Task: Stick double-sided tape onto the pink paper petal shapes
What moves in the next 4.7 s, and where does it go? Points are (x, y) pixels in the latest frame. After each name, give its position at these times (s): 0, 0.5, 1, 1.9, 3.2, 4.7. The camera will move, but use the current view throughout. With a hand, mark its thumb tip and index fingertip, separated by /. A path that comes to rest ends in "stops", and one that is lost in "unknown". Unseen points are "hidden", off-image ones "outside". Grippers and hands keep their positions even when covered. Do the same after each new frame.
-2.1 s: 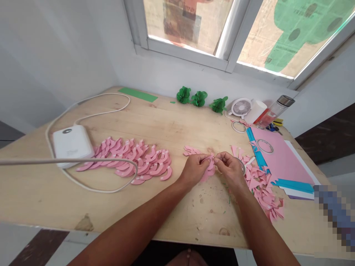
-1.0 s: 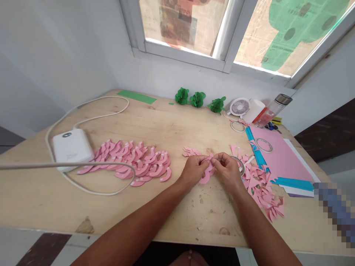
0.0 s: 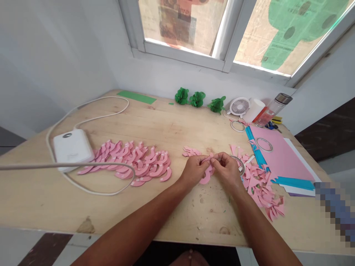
blue-handled thread snips: hidden hidden hidden hidden (225, 160) (243, 152)
pink paper petal shape: (209, 171) (209, 167) (210, 166) (211, 168) (201, 157) (204, 158)
left hand: (211, 162)/(210, 169) (212, 160)/(213, 167) (212, 162)/(213, 167) (214, 163)/(217, 164) (209, 157)/(207, 157) (215, 162)/(210, 164)
right hand: (211, 159)/(213, 162) (215, 157)/(214, 159) (213, 159)/(212, 161) (215, 160)/(215, 162) (226, 163)/(225, 165) (238, 155)/(237, 155)

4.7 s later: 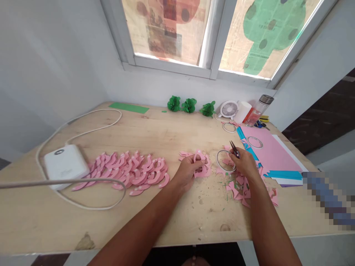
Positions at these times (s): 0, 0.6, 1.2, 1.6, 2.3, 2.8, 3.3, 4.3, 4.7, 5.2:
blue-handled thread snips: (235, 151) (228, 152) (231, 157) (228, 157) (229, 158) (237, 156) (231, 157) (230, 157) (225, 158) (219, 152)
pink paper petal shape: (198, 160) (197, 161) (193, 162) (191, 161) (187, 159) (196, 164) (202, 168) (196, 166) (194, 163) hidden
thin roll of white double-sided tape: (226, 161) (216, 160) (216, 151) (212, 149) (202, 145) (215, 154) (212, 159) (205, 156) (208, 156) (212, 157)
left hand: (209, 162)/(204, 165) (211, 163)/(205, 165) (203, 155)/(198, 155) (200, 153)/(194, 154) (195, 150)/(191, 151) (207, 160)/(203, 163) (214, 164)/(211, 162) (207, 159)/(203, 162) stops
right hand: (231, 154)/(230, 154) (221, 154)/(221, 155) (223, 152)/(219, 149) (220, 152)/(221, 161) (221, 155)/(217, 153) (233, 150)/(225, 151) (225, 153)/(219, 153) (229, 148)/(218, 148) (227, 148)/(212, 155) (218, 154)/(213, 161)

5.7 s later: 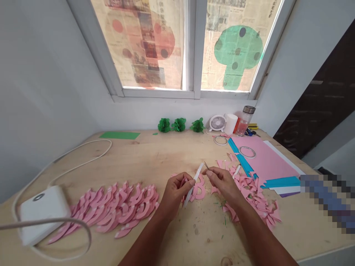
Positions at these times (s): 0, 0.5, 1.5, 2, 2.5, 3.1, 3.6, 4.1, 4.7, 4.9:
blue-handled thread snips: (208, 168) (206, 169) (207, 171) (207, 172) (207, 171) (208, 171) (210, 169) (216, 183) stops

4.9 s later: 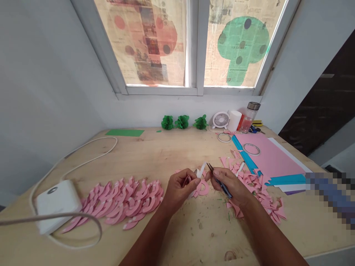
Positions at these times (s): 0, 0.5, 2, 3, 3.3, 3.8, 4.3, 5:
blue-handled thread snips: (219, 180) (218, 181) (211, 169) (210, 171) stops
thin roll of white double-sided tape: (200, 174) (202, 177) (203, 176) (201, 177) (201, 177) (198, 183) stops
right hand: (213, 171)/(205, 180) (212, 172)/(207, 182) (209, 173)/(212, 182) (208, 176)/(208, 183) (207, 177)/(211, 185) (207, 177)/(209, 184) (207, 177)/(209, 185) (207, 177)/(216, 185)

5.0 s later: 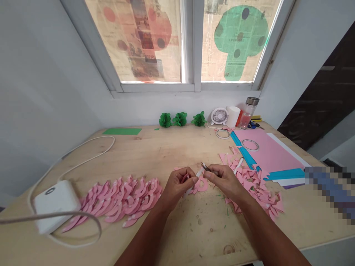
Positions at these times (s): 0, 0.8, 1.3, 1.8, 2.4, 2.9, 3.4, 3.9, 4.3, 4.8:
left hand: (199, 179)/(193, 184) (199, 178)/(193, 185) (199, 178)/(193, 184) (196, 176)/(191, 181) (198, 179)/(193, 185) (200, 180)/(194, 187) (199, 179)/(194, 186) (199, 180)/(193, 185) (199, 180)/(193, 185) (193, 174)/(189, 180)
right hand: (205, 173)/(214, 181) (203, 172)/(209, 179) (204, 172)/(208, 179) (205, 171)/(209, 179) (203, 175)/(204, 183) (203, 175)/(207, 184) (203, 175)/(212, 183) (203, 173)/(208, 181) stops

